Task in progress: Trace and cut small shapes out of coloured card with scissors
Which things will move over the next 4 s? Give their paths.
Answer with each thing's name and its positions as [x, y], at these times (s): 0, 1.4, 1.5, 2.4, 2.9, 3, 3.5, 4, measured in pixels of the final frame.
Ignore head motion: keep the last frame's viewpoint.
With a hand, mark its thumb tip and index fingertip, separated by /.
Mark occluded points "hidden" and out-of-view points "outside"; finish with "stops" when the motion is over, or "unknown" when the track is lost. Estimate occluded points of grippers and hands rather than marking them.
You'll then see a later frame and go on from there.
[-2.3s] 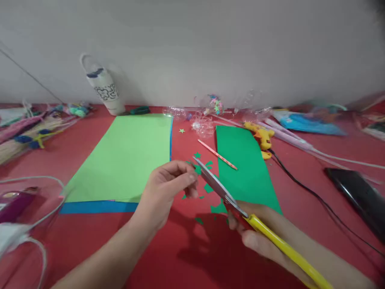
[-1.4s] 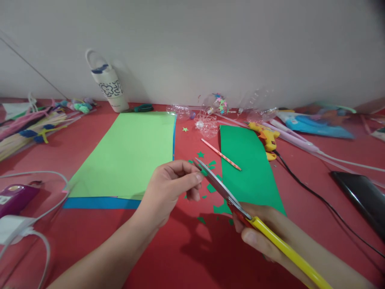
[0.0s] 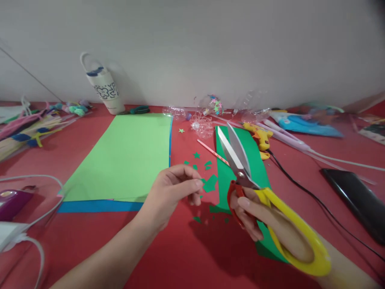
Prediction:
scissors with yellow and red handles: [248, 183] [250, 178] [249, 178] [253, 173] [258, 179] [265, 178] [255, 180] [257, 176]
tiny green card cutout: [203, 181] [179, 174] [179, 174] [223, 193] [233, 192] [235, 191] [234, 195] [235, 200]
left hand: [202, 180]/[197, 183] [173, 172]/[178, 171] [172, 173]/[178, 172] [228, 192]/[225, 191] [239, 193]/[235, 192] [239, 191]/[233, 190] [238, 196]/[234, 198] [241, 202]/[235, 203]
right hand: [233, 196]/[252, 227] [235, 186]/[253, 195] [236, 185]/[254, 196] [237, 188]/[245, 201] [245, 193]/[245, 192] [251, 193]/[246, 194] [243, 197]/[243, 196] [244, 197]/[245, 202]

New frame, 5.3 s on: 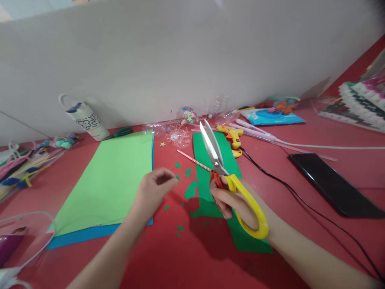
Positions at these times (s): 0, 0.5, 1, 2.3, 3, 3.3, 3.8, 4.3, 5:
scissors with yellow and red handles: [223, 173] [223, 173] [223, 173] [219, 175] [211, 189] [208, 199] [202, 199] stops
pink pencil: [194, 161] [194, 161] [194, 161] [194, 161] [194, 161] [194, 161] [194, 161] [180, 176] [249, 209]
tiny green card cutout: [177, 177] [168, 175] stops
small green card offcut: [191, 190] [191, 190] [191, 190] hidden [166, 192] [172, 196] [188, 214] [176, 201] [168, 186]
left hand: [178, 180]/[175, 183] [172, 160]/[170, 159] [185, 195]/[188, 191] [187, 204]/[195, 207] [162, 186]/[160, 192] [170, 190]/[168, 196] [186, 202]/[183, 210] [173, 199]/[175, 204] [162, 184]/[164, 189]
right hand: [210, 188]/[220, 196] [212, 184]/[229, 200] [209, 186]/[223, 198] [212, 185]/[219, 189] [224, 196]/[218, 187] [226, 207]/[211, 193] [197, 203]/[198, 205] [199, 188]/[197, 189] [222, 186]/[215, 189]

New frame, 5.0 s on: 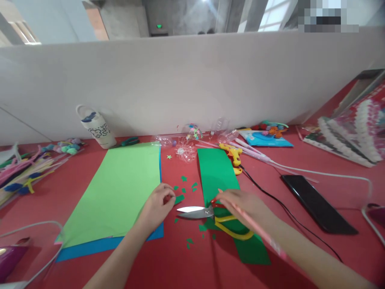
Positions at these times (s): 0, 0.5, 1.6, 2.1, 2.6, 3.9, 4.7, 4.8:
scissors with yellow and red handles: [214, 213] [220, 209] [219, 177] [224, 181] [228, 185] [225, 178] [222, 183] [223, 183]
pink pencil: [251, 224] [248, 229] [228, 192] [234, 194] [239, 195] [239, 196] [225, 174] [227, 177]
dark green card with notched edge: [220, 181] [220, 181] [220, 181] [220, 181] [220, 181] hidden [96, 198] [97, 203]
bunch of green card snippets: [203, 228] [203, 228] [208, 234] hidden hidden hidden hidden hidden
left hand: [173, 197]/[174, 202] [168, 193]/[170, 196] [210, 286]/[216, 236] outside/[224, 238] outside unknown
right hand: [228, 202]/[222, 204] [242, 219]/[230, 206] [220, 183]/[220, 176] unknown

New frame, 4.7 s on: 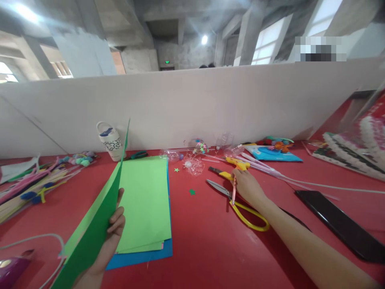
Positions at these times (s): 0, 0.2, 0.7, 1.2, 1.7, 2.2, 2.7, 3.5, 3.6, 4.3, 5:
pink pencil: [234, 189] [236, 192] [146, 271] [148, 269] [157, 198] [165, 192] [154, 218] [147, 264] [143, 258] [148, 258] [141, 182]
dark green card with notched edge: [105, 209] [106, 213] [95, 219] [89, 223] [69, 232] [137, 207] [142, 166] [141, 171] [142, 170] [143, 167] [144, 165]
large light green card sheet: [141, 202] [141, 202] [141, 202] [135, 202] [127, 199] [114, 191] [128, 182] [131, 187] [132, 187] [132, 172] [131, 176]
light green card with cut-out corner: hidden hidden hidden hidden [136, 247] [136, 247] [136, 247] [136, 223] [137, 221] [147, 208] [141, 191]
left hand: [108, 206]/[108, 189] [108, 206]/[110, 190] [102, 208]/[104, 196] [97, 207]/[101, 195] [88, 206]/[92, 191] [129, 216]/[130, 200] [104, 201]/[106, 204] [113, 206]/[118, 206] [115, 206]/[119, 207] [102, 194]/[108, 190] [110, 197]/[117, 198]
right hand: [228, 178]/[229, 174] [225, 177]/[227, 180] [156, 259]/[156, 236] [164, 242]/[163, 250] [158, 209]/[152, 212] [158, 205]/[156, 213] [163, 218]/[156, 218] [161, 238]/[161, 238] [160, 232]/[160, 234] [155, 248]/[156, 231] [149, 189]/[149, 194]

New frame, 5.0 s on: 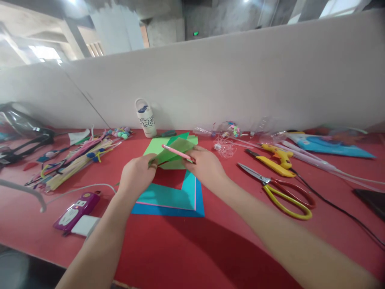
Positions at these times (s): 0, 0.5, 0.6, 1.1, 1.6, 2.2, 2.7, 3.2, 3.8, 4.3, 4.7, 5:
pink pencil: [179, 153] [173, 190] [173, 193] [188, 206] [350, 217] [177, 178] [197, 168] [317, 213] [190, 213] [185, 169] [186, 162] [193, 199]
dark green card with notched edge: [182, 138] hidden hidden hidden hidden hidden hidden [177, 148] [172, 161] [173, 157] [173, 154] [175, 148]
large light green card sheet: [168, 148] [170, 142] [170, 142] [170, 143] [170, 142] [169, 139] [170, 142] [164, 152] [160, 156] [158, 155] [158, 154] [157, 151]
light green card with cut-out corner: [177, 162] [178, 148] [178, 148] hidden hidden hidden hidden hidden hidden hidden hidden hidden
red card sheet: [170, 178] [168, 170] [168, 171] [168, 178] [260, 245] [217, 245] stops
short turquoise card sheet: hidden hidden hidden hidden [175, 166] [173, 166] [175, 164] [293, 257] [283, 250] stops
large turquoise card sheet: [168, 197] [168, 197] [168, 197] [168, 197] [168, 197] [168, 197] [168, 197] [168, 197] [185, 198] [172, 184] [176, 171] [178, 163]
left hand: [154, 162]/[158, 164] [148, 152]/[151, 148] [148, 150]/[151, 144] [146, 152]/[149, 146] [148, 150]/[149, 148] [147, 149]/[147, 147] [148, 152]/[148, 148] [164, 169]/[164, 166] [167, 189]/[173, 183] [174, 186]/[174, 183] [167, 178]/[171, 176] [164, 169]/[166, 168]
right hand: [186, 160]/[185, 164] [178, 187]/[180, 181] [179, 190]/[182, 185] [194, 195]/[181, 192] [331, 211]/[322, 225] [180, 183]/[181, 175] [199, 175]/[194, 174] [306, 214]/[303, 222] [193, 209]/[190, 204] [186, 181]/[186, 185] [187, 170]/[183, 170] [193, 199]/[190, 193]

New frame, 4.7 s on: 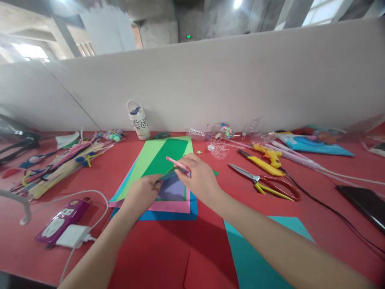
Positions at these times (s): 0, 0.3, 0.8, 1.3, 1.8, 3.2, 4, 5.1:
pink pencil: [179, 165] [187, 202] [182, 206] [182, 200] [180, 200] [180, 202] [181, 189] [190, 217]
large turquoise card sheet: [167, 174] [170, 165] [171, 163] [172, 166] [172, 166] [169, 173] [164, 172] [163, 172]
purple card sheet: [173, 188] [173, 188] [170, 183] [170, 184] [170, 182] [175, 170] [170, 169] [171, 169]
left hand: [160, 181]/[165, 179] [157, 172]/[159, 171] [156, 171]/[157, 168] [157, 173]/[158, 171] [158, 173]/[160, 171] [162, 178]/[163, 177] [161, 177]/[161, 181] [161, 177]/[159, 181]
right hand: [180, 172]/[176, 173] [187, 202]/[184, 195] [185, 199]/[183, 200] [183, 197]/[182, 195] [184, 194]/[180, 195] [187, 198]/[184, 198] [188, 190]/[183, 190] [193, 213]/[188, 212]

